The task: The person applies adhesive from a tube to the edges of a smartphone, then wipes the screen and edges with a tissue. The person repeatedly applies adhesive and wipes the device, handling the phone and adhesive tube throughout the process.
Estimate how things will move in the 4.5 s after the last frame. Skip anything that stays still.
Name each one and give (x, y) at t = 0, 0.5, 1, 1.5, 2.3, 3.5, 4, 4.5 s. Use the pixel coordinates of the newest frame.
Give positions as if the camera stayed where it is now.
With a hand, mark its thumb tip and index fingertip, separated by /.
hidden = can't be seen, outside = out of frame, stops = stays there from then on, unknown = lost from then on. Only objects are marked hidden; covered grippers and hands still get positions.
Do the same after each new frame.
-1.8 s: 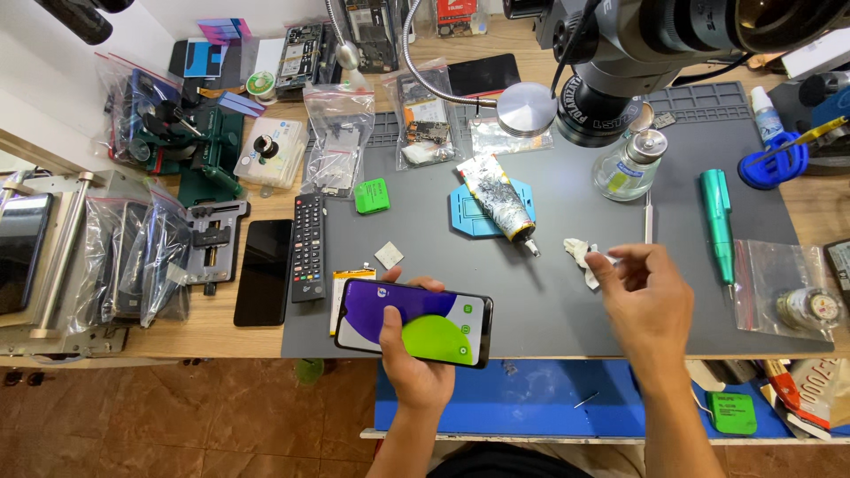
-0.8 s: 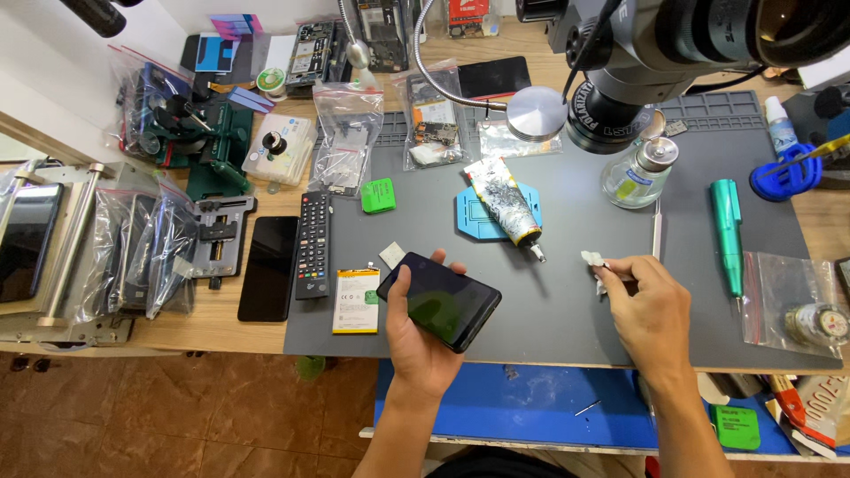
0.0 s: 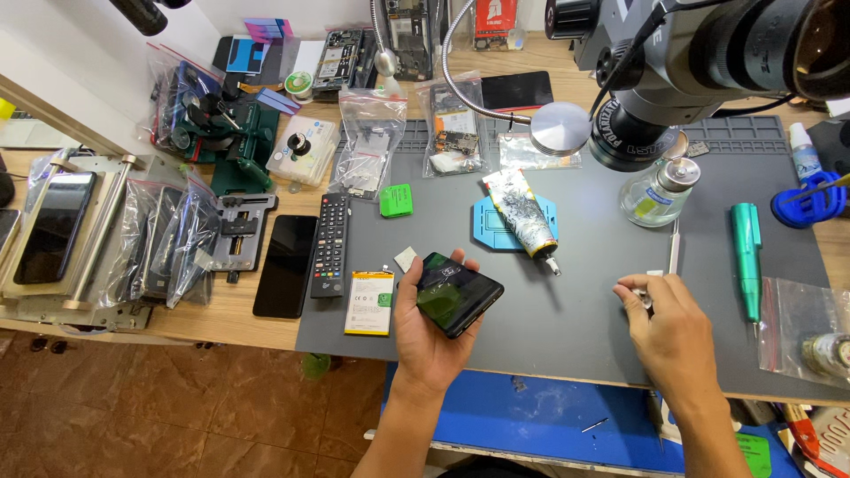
crumpled white tissue: (643, 293) (628, 298) (633, 305) (665, 283) (728, 240) (694, 154) (689, 158) hidden
left hand: (417, 260)/(438, 260) (423, 256)/(456, 253) (425, 249)/(465, 250) (428, 249)/(457, 248) (432, 265)/(457, 241) (432, 273)/(456, 247) (431, 274)/(457, 248) (433, 271)/(447, 237)
right hand: (621, 296)/(624, 289) (633, 289)/(622, 284) (642, 291)/(632, 293) (633, 289)/(625, 280) (702, 237)/(708, 218) (713, 174)/(698, 152) (713, 186)/(693, 155) (631, 289)/(616, 303)

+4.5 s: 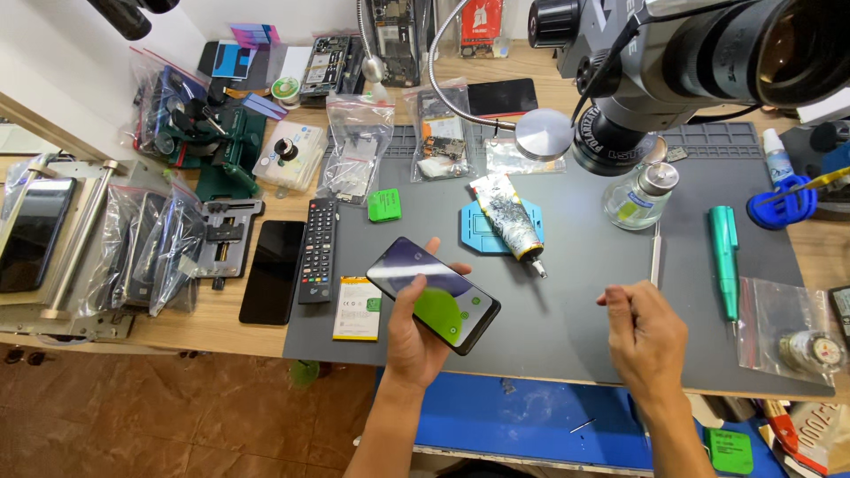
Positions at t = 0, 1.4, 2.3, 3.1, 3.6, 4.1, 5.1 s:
smartphone with purple and green wallpaper: (433, 295) (411, 311) (424, 307) (428, 299) (426, 300) (440, 296) (449, 289)
crumpled white tissue: hidden (486, 328) (542, 297) (456, 348) (466, 348) (476, 349) (564, 298)
left hand: (422, 275)/(436, 241) (426, 301)/(409, 242) (403, 283)/(427, 252) (420, 273)/(429, 246) (412, 272)/(432, 254) (421, 269)/(448, 255) (424, 259)/(472, 254)
right hand: (615, 291)/(601, 304) (494, 338)/(492, 316) (557, 291)/(549, 276) (464, 362)/(458, 340) (504, 295)/(495, 283) (486, 352)/(482, 333) (570, 298)/(569, 282)

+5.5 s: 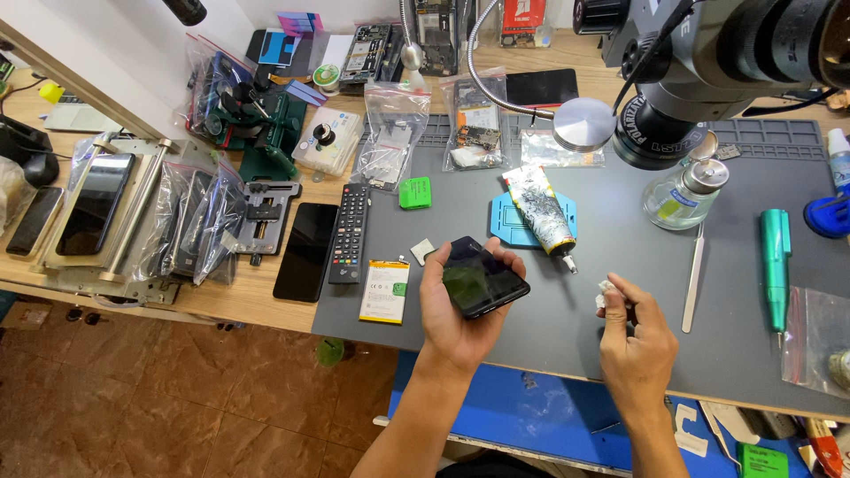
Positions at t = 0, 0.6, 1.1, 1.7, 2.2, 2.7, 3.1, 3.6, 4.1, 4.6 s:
yellow adhesive tube: (539, 208) (539, 208) (539, 208) (539, 208) (539, 208) (539, 208) (539, 208) (539, 208) (551, 203) (591, 285)
small silver tube cap: (570, 264) (570, 264) (570, 264) (570, 264) (570, 264) (570, 264) (570, 264) (570, 264) (533, 273) (501, 282)
left hand: (448, 244)/(483, 246) (443, 247)/(470, 229) (453, 249)/(499, 231) (456, 244)/(508, 246) (452, 242)/(496, 247) (490, 264)/(493, 252) (490, 265)/(499, 266) (487, 265)/(498, 256) (465, 250)/(498, 271) (454, 253)/(479, 262)
right hand: (613, 296)/(612, 278) (549, 351)/(543, 334) (495, 352)/(544, 360) (556, 308)/(540, 304) (602, 298)/(583, 322) (565, 341)/(547, 314) (535, 352)/(519, 331) (583, 299)/(583, 264) (549, 233)/(576, 230) (570, 306)/(582, 287)

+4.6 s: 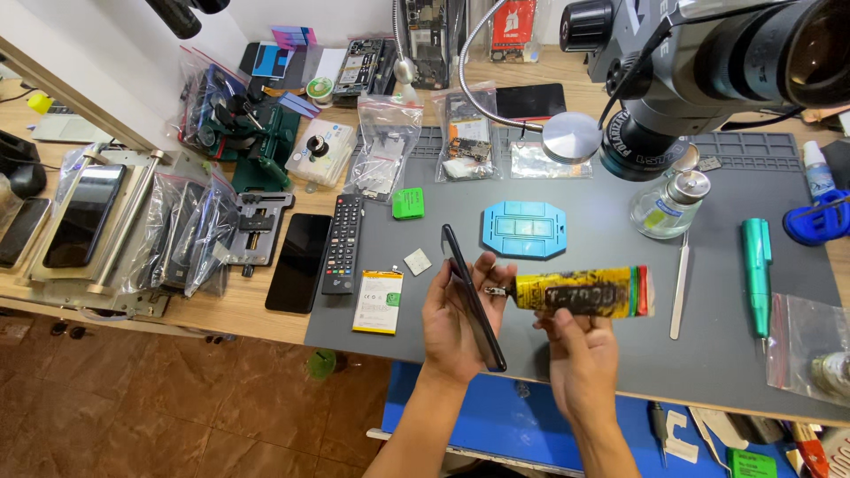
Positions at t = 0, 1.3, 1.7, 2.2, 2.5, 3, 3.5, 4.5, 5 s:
smartphone with purple and green wallpaper: (473, 297) (495, 316) (499, 316) (499, 316) (500, 314) (501, 315) (503, 317) (499, 313) (497, 312)
yellow adhesive tube: (582, 292) (602, 325) (601, 319) (596, 318) (599, 318) (603, 319) (602, 321) (596, 326) (594, 333)
left hand: (448, 261)/(472, 270) (479, 273)/(510, 273) (481, 274)/(506, 269) (481, 274)/(501, 271) (483, 275)/(502, 270) (484, 275)/(499, 268) stops
right hand: (562, 313)/(573, 294) (569, 324)/(580, 287) (567, 316)/(578, 279) (562, 315)/(572, 278) (565, 316)/(577, 280) (571, 312)/(581, 278) (569, 313)/(578, 280) (565, 321)/(574, 285) (563, 324)/(572, 291)

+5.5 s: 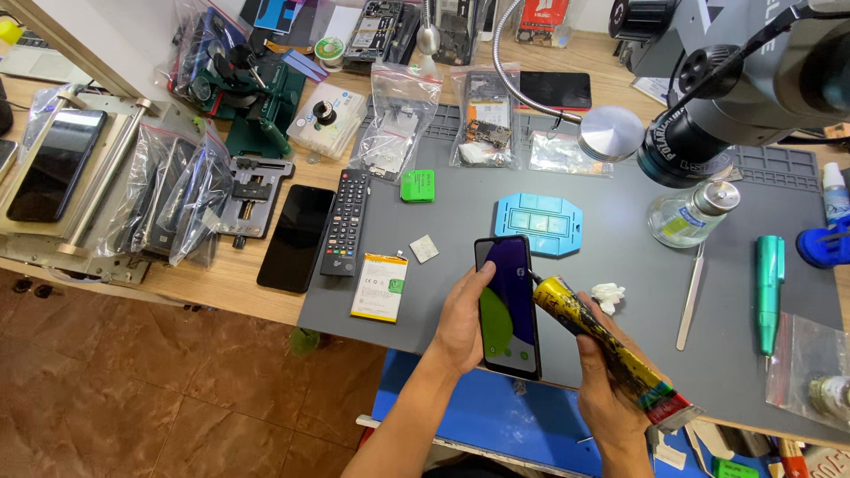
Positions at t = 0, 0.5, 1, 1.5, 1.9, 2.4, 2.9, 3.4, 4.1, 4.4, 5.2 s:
smartphone with purple and green wallpaper: (507, 307) (505, 302) (500, 293) (497, 288) (493, 283) (490, 279) (487, 275) (483, 272) stops
yellow adhesive tube: (611, 349) (608, 353) (603, 355) (601, 359) (601, 364) (600, 370) (602, 375) (604, 379) (607, 392) (608, 396) (650, 407)
left hand: (493, 265)/(510, 259) (488, 262)/(503, 255) (481, 257)/(497, 253) (476, 251)/(492, 249) (472, 247)/(485, 247) (468, 244)/(483, 242) (464, 241)/(477, 237) (462, 238)/(477, 237) stops
right hand: (579, 336)/(587, 302) (572, 339)/(584, 304) (572, 341)/(581, 308) (570, 346)/(579, 314) (570, 350)/(579, 319) (570, 354)/(578, 324) (571, 359)/(579, 328) (573, 363)/(580, 332) (576, 373)/(583, 344) (578, 375)/(582, 346) (635, 401)/(654, 380)

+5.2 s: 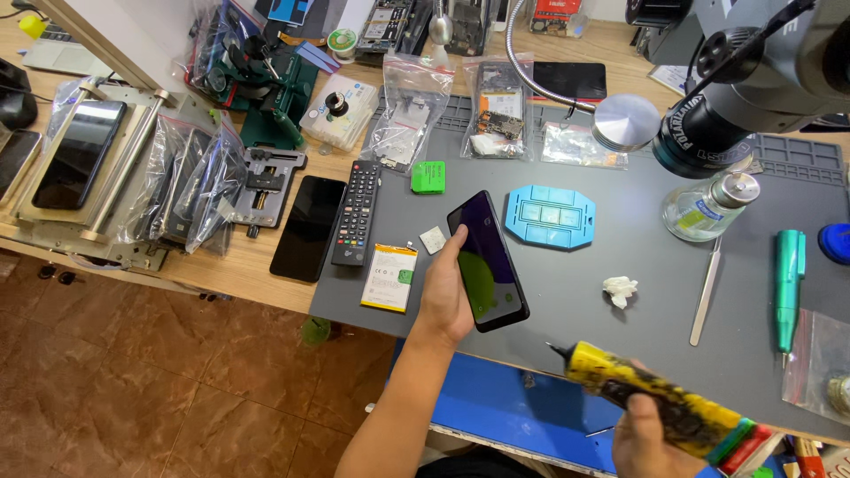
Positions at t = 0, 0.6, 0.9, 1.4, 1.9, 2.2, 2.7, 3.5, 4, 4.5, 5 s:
smartphone with purple and green wallpaper: (487, 262) (475, 255) (479, 256) (482, 259) (482, 259) (483, 260) (485, 261) (485, 261) (495, 265) (493, 269) (502, 284)
yellow adhesive tube: (660, 402) (617, 317) (603, 322) (602, 323) (602, 323) (602, 323) (601, 323) (601, 324) (605, 327) (673, 306) (627, 270)
small silver tube cap: hidden (511, 273) (517, 274) (519, 278) (519, 279) (519, 278) (521, 278) (520, 278) (522, 280) (583, 270) (564, 293)
left hand: (465, 228)/(484, 227) (474, 225)/(489, 227) (477, 226)/(494, 228) (479, 223)/(497, 231) (480, 222)/(498, 231) (479, 223)/(497, 231) (479, 222)/(499, 232) (479, 222)/(499, 232) (483, 224)/(496, 246) (481, 232)/(499, 245) (493, 239)/(509, 277)
right hand: (644, 396)/(664, 376) (594, 319)/(611, 284) (581, 326)/(592, 290) (581, 326)/(592, 290) (580, 327)/(593, 291) (581, 327)/(592, 291) (579, 327)/(591, 290) (581, 328)/(591, 291) (573, 331)/(599, 288) (636, 303)/(652, 289) (719, 289)/(714, 287)

